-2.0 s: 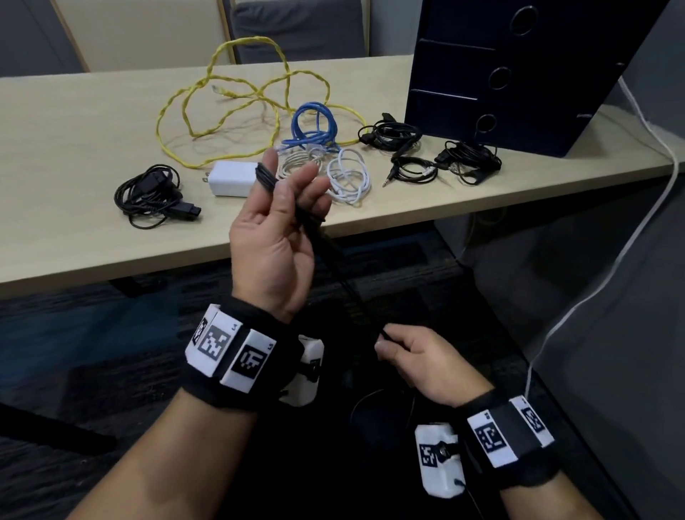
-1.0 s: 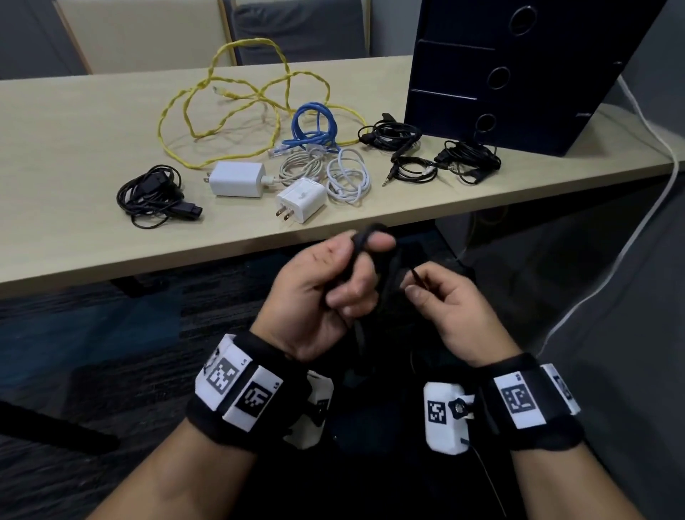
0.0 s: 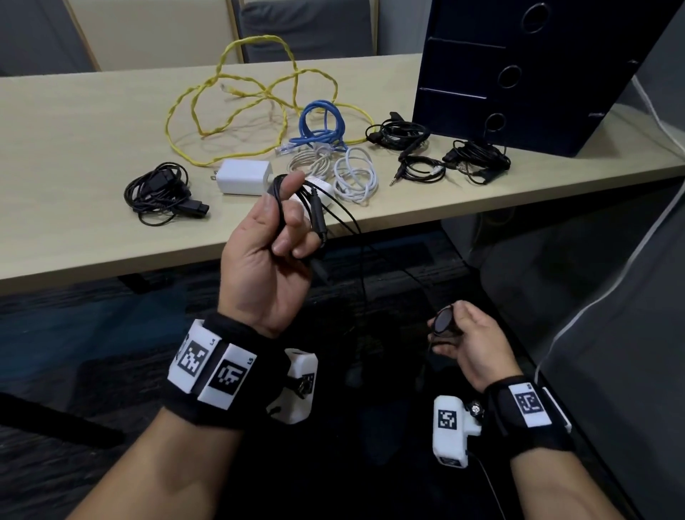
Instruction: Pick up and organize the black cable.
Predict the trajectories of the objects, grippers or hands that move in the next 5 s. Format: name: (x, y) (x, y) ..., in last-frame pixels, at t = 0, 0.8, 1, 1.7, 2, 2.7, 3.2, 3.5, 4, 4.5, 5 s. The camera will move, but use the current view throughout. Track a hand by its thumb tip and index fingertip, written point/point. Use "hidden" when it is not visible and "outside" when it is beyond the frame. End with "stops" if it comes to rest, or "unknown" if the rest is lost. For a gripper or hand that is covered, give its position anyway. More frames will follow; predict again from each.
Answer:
black cable with inline control: (315, 214) (385, 280) (384, 279) (371, 285) (366, 289) (373, 271) (372, 264) (346, 249) (375, 270) (386, 271) (333, 225)
left hand: (279, 197)/(306, 178) (408, 300)/(403, 280) (403, 299)/(399, 278) (389, 298)/(384, 292) (384, 303)/(379, 305) (383, 271)/(379, 291) (370, 243)/(399, 226) (337, 222)/(347, 202) (377, 271)/(389, 268) (389, 269)/(430, 252) (327, 206)/(339, 183)
right hand: (451, 302)/(438, 315) (418, 284)/(416, 290) (416, 288)/(415, 294) (491, 256)/(496, 262) (477, 274)/(485, 271) (417, 291)/(418, 307) (397, 283)/(392, 305) (377, 323)/(382, 337) (398, 287)/(401, 293) (437, 243)/(432, 264) (381, 329)/(375, 347)

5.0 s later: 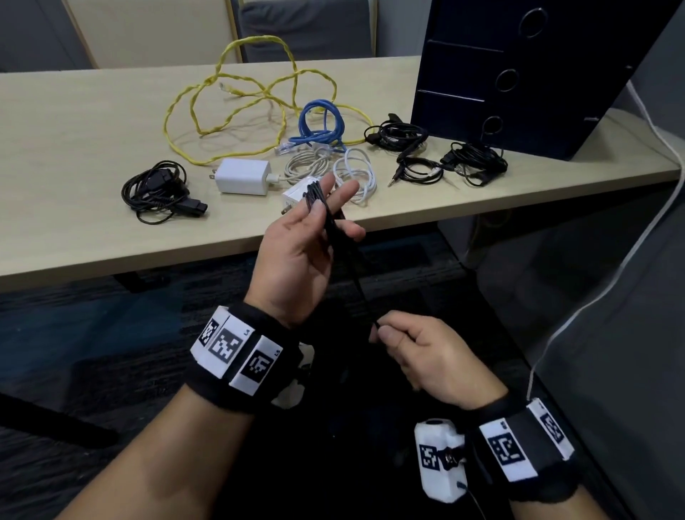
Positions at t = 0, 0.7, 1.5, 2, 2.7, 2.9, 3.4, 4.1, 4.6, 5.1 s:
black cable with inline control: (332, 225) (403, 282) (386, 289) (391, 318) (387, 304) (388, 290) (396, 296) (395, 281) (397, 270) (376, 263)
left hand: (326, 206)/(338, 183) (392, 288)/(421, 299) (371, 254)/(388, 252) (389, 273)/(374, 300) (364, 281)/(380, 276) (358, 271)/(374, 265) (364, 280)/(380, 270) (367, 271)/(382, 262) (366, 264)/(377, 255) (360, 258)/(371, 248)
right hand: (379, 329)/(372, 347) (428, 253)/(424, 259) (406, 267)/(397, 284) (390, 289)/(388, 302) (403, 299)/(394, 288) (413, 298)/(407, 305) (407, 292)/(406, 303) (409, 283)/(375, 278) (444, 253)/(438, 251) (371, 304)/(368, 279)

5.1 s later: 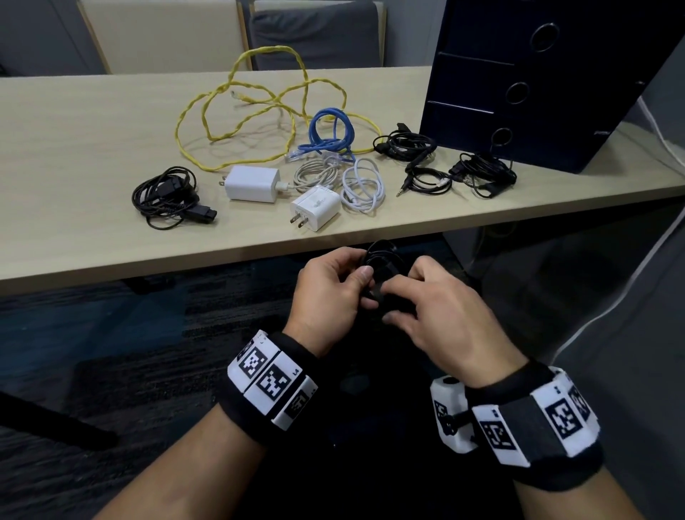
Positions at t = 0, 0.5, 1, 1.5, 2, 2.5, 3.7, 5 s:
black cable with inline control: (383, 273) (383, 279) (372, 284) (392, 273) (396, 271) (404, 280) (406, 281) (390, 266)
left hand: (367, 268)/(379, 258) (375, 272)/(386, 262) (354, 274)/(362, 264) (355, 257)/(365, 253) (361, 255)/(374, 242) (373, 271)/(384, 258) (380, 271)/(387, 255) (390, 277)/(371, 287)
right hand: (378, 314)/(375, 289) (387, 307)/(382, 300) (433, 278)/(426, 275) (445, 323)/(446, 307) (418, 332)/(405, 321) (416, 323)/(400, 290) (418, 286)/(405, 268) (398, 272)/(424, 266)

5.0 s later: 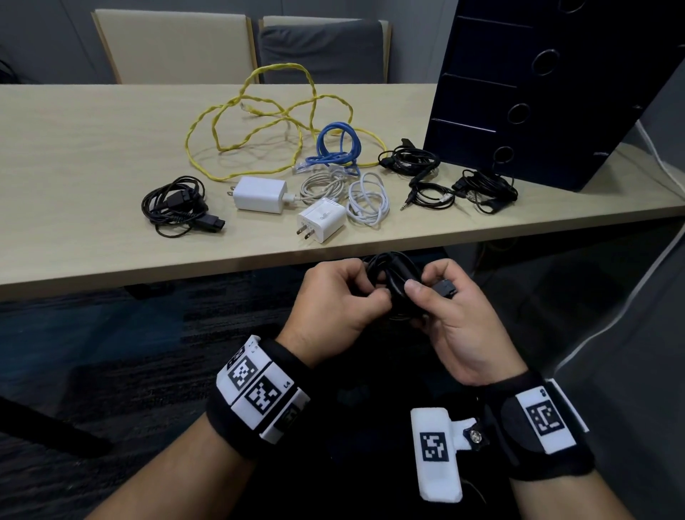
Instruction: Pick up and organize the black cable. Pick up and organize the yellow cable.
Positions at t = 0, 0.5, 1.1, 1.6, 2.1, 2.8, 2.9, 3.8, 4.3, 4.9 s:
black cable with inline control: (396, 281) (403, 265) (365, 263) (186, 202) (72, 222) (96, 225) stops
yellow cable: (277, 122) (277, 122) (277, 122) (277, 122) (277, 122) (277, 122) (277, 122) (280, 99) outside outside
coiled blue cable: (336, 147) (336, 147) (336, 147) (336, 147) (336, 147) (336, 147) (336, 147) (328, 139) (331, 120) (331, 120)
left hand: (395, 290)/(375, 300) (412, 283)/(390, 283) (371, 272)/(351, 262) (189, 212)/(169, 191) (85, 228)/(64, 220) (99, 121)/(93, 105) (150, 95)/(142, 82) (229, 91)/(242, 85) outside (323, 76)/(377, 20)
right hand: (402, 285)/(428, 280) (397, 276)/(435, 272) (371, 268)/(388, 254) (193, 240)/(208, 191) (91, 242)/(112, 216) (157, 166)/(181, 155) (194, 143)/(217, 134) (326, 91)/(338, 94) (341, 62)/(350, 65) outside

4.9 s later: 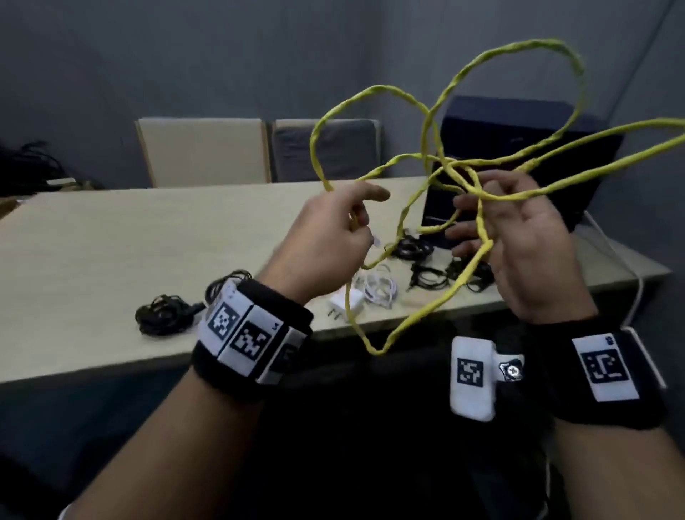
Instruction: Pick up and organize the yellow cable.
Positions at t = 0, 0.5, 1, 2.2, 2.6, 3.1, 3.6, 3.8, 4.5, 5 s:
yellow cable: (455, 177) (472, 379) (431, 411) (414, 462) (401, 442) (400, 442) (377, 431) (384, 439) (404, 461) (406, 447)
left hand: (360, 231)/(392, 202) (386, 431)/(416, 432) (391, 403)/(406, 415) (408, 396)/(408, 429) (389, 379)/(404, 397) (376, 380)/(392, 353) (340, 352)/(343, 322) (374, 372)/(358, 329) (394, 385)/(404, 363) (397, 402)/(426, 395)
right hand: (485, 184)/(476, 186) (490, 394)/(500, 388) (445, 410)/(445, 406) (417, 398)/(413, 392) (417, 367)/(409, 378) (395, 396)/(394, 413) (396, 460)/(404, 464) (393, 452)/(401, 456) (410, 428)/(415, 433) (410, 385)/(413, 396)

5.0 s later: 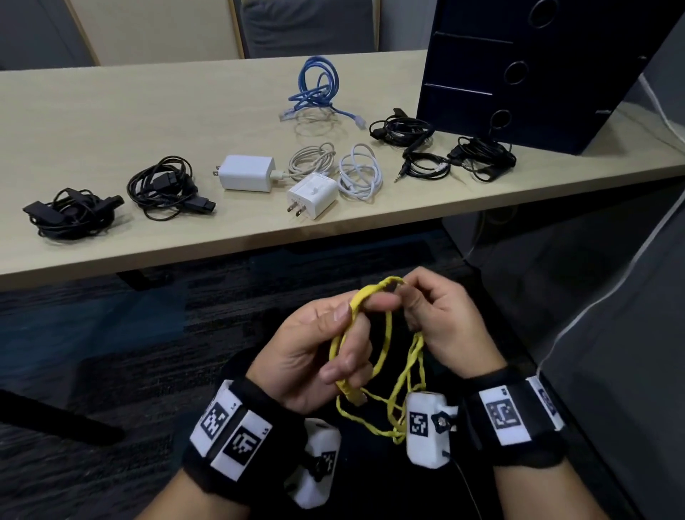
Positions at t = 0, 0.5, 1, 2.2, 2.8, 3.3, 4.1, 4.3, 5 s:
yellow cable: (380, 359) (369, 351) (361, 365) (390, 282) (380, 334) (374, 310) (450, 271) (442, 274) (366, 314)
left hand: (366, 306)/(407, 298) (311, 258)/(322, 218) (338, 266)/(311, 209) (252, 241)/(263, 250) (331, 259)/(338, 275) (350, 287)/(358, 307) (267, 266)/(286, 278) (269, 262)/(285, 275) (340, 276)/(350, 292)
right hand: (388, 288)/(394, 302) (378, 380)/(377, 372) (389, 387)/(380, 396) (540, 319)/(541, 321) (413, 348)/(410, 330) (406, 322)/(417, 347) (593, 297)/(585, 311) (573, 301)/(554, 309) (402, 335)/(399, 308)

